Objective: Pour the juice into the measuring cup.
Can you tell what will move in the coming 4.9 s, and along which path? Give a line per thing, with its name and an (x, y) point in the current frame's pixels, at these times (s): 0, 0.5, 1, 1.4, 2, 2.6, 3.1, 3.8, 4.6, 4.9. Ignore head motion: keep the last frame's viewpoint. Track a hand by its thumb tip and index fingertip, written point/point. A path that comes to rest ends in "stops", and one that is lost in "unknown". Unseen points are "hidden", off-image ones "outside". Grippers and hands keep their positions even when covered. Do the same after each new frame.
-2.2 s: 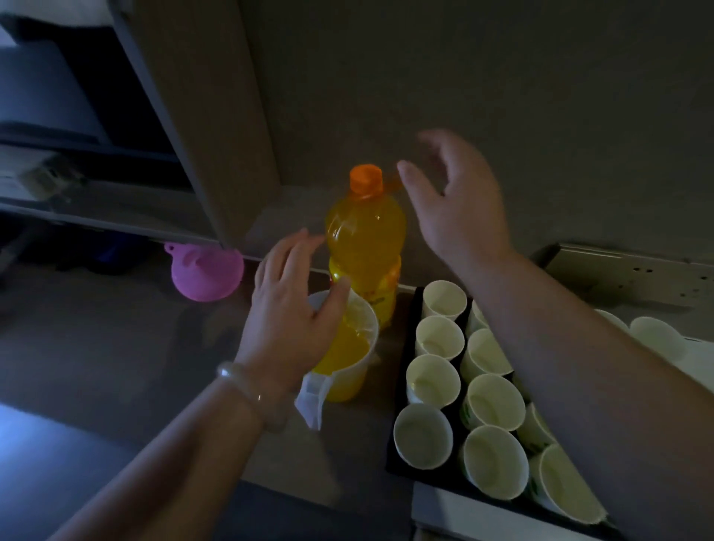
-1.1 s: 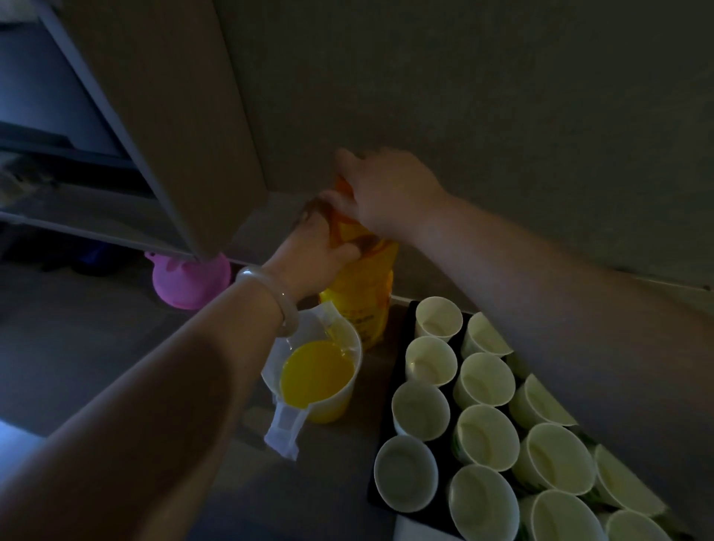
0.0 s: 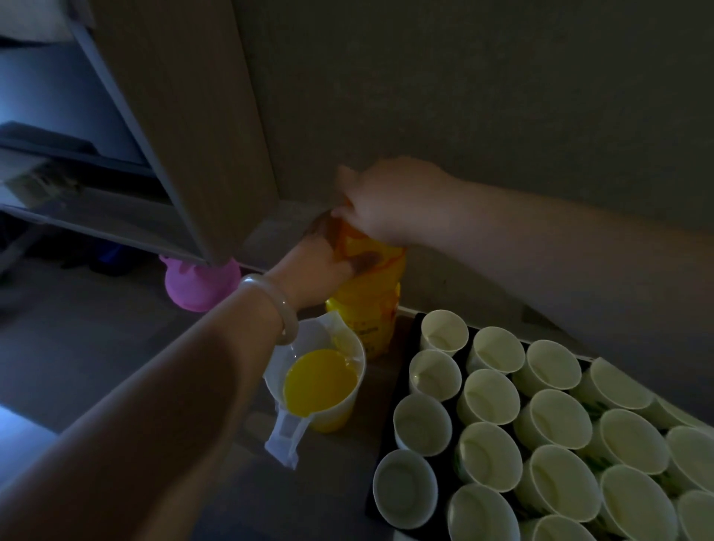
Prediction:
large orange juice bottle: (366, 279) (368, 283) (368, 281) (368, 279) (368, 281) (362, 280) (361, 278) (360, 275) (354, 274) (353, 270)
orange bottle cap: (354, 208) (358, 215) (359, 200) (362, 197) (427, 224) (336, 467) (309, 502) (332, 479) stops
left hand: (379, 257)/(352, 211) (388, 254)/(366, 228) (374, 259)/(360, 217) (375, 258)/(369, 222) (381, 250)/(356, 213) (379, 253)/(352, 216) (378, 253)/(352, 213) (376, 252)/(354, 212) (372, 234)/(359, 225) (351, 255)/(338, 226)
right hand: (329, 202)/(329, 168) (355, 218)/(334, 202) (347, 208)/(336, 175) (353, 205)/(336, 178) (430, 222)/(431, 206) (319, 489)/(349, 474) (299, 506)/(318, 463) outside/(337, 492) (384, 239)/(390, 255) (399, 233)/(412, 222)

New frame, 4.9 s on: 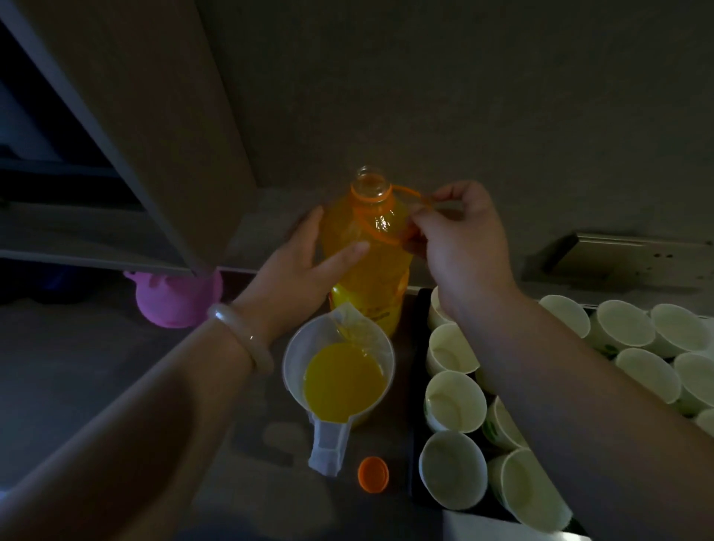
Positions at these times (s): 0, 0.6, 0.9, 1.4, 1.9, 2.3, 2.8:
large orange juice bottle: (368, 254) (363, 255) (365, 257) (364, 261) (365, 256) (386, 237) (379, 242)
clear plastic measuring cup: (340, 371) (340, 371) (329, 356) (296, 350) (268, 334) stops
left hand: (372, 238)/(339, 208) (360, 450)/(268, 351) (304, 410)/(284, 356) (271, 401)/(272, 373) (344, 323)/(289, 237) (398, 263)/(405, 217) (403, 276)/(406, 218)
right hand: (414, 207)/(428, 192) (413, 203)/(418, 198) (415, 202)/(419, 198) (416, 199)/(420, 196) (388, 265)/(403, 223) (357, 278)/(395, 218) (360, 271)/(390, 220)

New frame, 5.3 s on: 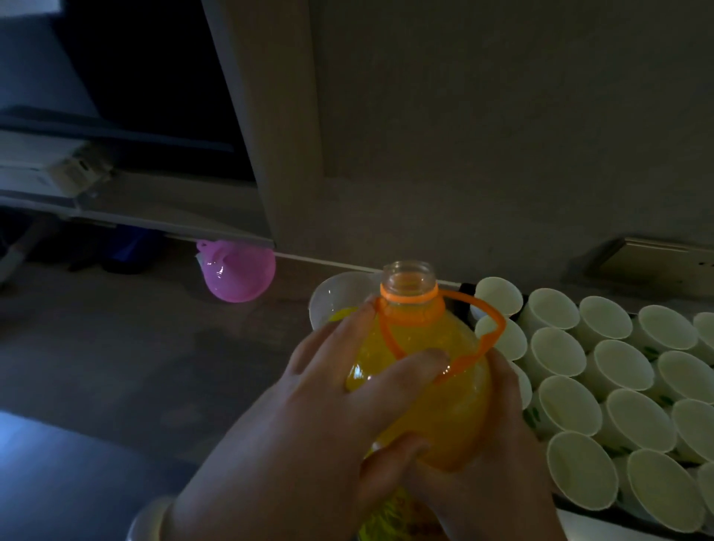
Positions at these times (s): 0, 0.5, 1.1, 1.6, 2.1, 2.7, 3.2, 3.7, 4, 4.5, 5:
large orange juice bottle: hidden hidden (415, 406) (419, 419) (418, 423) (416, 422) (416, 422) (420, 425) stops

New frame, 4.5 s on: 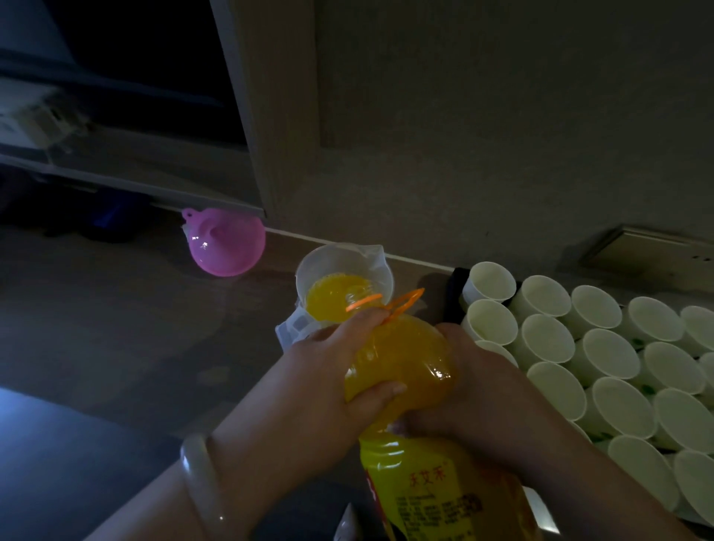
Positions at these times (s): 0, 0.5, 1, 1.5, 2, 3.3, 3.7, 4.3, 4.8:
large orange juice bottle: (415, 405) (412, 405) (412, 402) (413, 398) (413, 395) (415, 392) (429, 381) (480, 362) (560, 257)
left hand: (412, 387)/(403, 302) (407, 389)/(398, 301) (405, 384)/(396, 299) (405, 381)/(395, 297) (405, 374)/(394, 292) (416, 381)/(410, 288) (441, 394)/(446, 304) unknown
right hand: (385, 431)/(413, 339) (381, 432)/(408, 339) (390, 433)/(406, 339) (393, 431)/(407, 343) (392, 425)/(407, 340) (385, 427)/(415, 320) (403, 442)/(437, 308) (444, 451)/(533, 274) (517, 331)/(631, 149)

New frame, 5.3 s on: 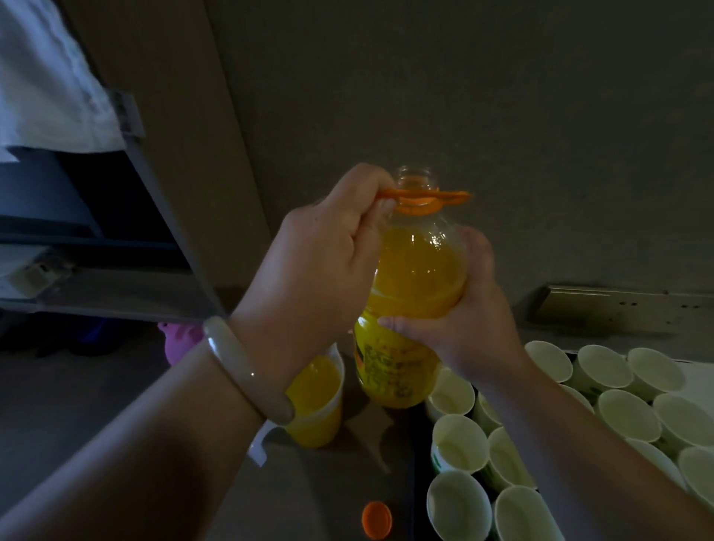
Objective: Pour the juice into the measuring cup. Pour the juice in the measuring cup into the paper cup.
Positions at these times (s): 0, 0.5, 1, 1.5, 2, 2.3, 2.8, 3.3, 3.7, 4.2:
large orange juice bottle: (411, 290) (387, 278) (375, 301) (378, 314) stops
clear plastic measuring cup: (315, 393) (315, 393) (315, 393) (315, 393) (315, 393) (302, 389) (307, 397) (317, 408) (333, 406) (359, 396)
left hand: (390, 200)/(402, 210) (365, 208)/(375, 214) (351, 254)/(363, 254) (355, 276)/(366, 273) (281, 375)/(261, 325) (271, 452)/(256, 421) (294, 511)/(320, 454) (274, 498)/(289, 488) (272, 486)/(290, 480) (269, 458)/(291, 449)
right hand: (382, 329)/(444, 229) (361, 309)/(416, 222) (354, 331)/(401, 256) (354, 342)/(405, 267) (386, 361)/(410, 328) (303, 468)/(298, 470) (301, 441)/(296, 475) (332, 442)/(324, 483) (360, 437)/(354, 472) (411, 428)/(404, 470)

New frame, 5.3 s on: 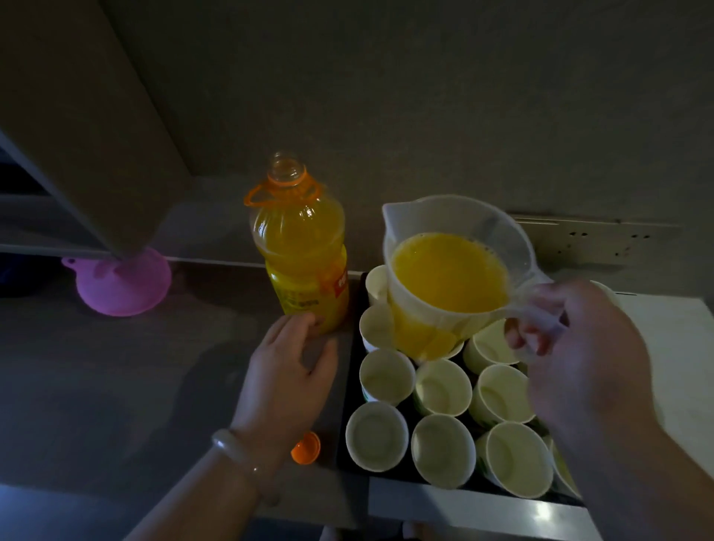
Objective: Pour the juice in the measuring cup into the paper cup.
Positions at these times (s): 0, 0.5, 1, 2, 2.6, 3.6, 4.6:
clear plastic measuring cup: (452, 276) (501, 251) (519, 243) (517, 247) (500, 251) (492, 245) (496, 243)
white paper cup: (377, 283) (377, 283) (395, 282) (419, 254) (413, 257) stops
left hand: (334, 336)/(330, 317) (405, 288)/(374, 247) (407, 291)/(383, 270) (436, 278)/(408, 209) stops
right hand: (535, 274)/(526, 293) (577, 291)/(551, 282) (594, 268)/(592, 266) (595, 212)/(589, 238) (551, 203)/(565, 231) (526, 188)/(557, 213) (527, 188)/(552, 208)

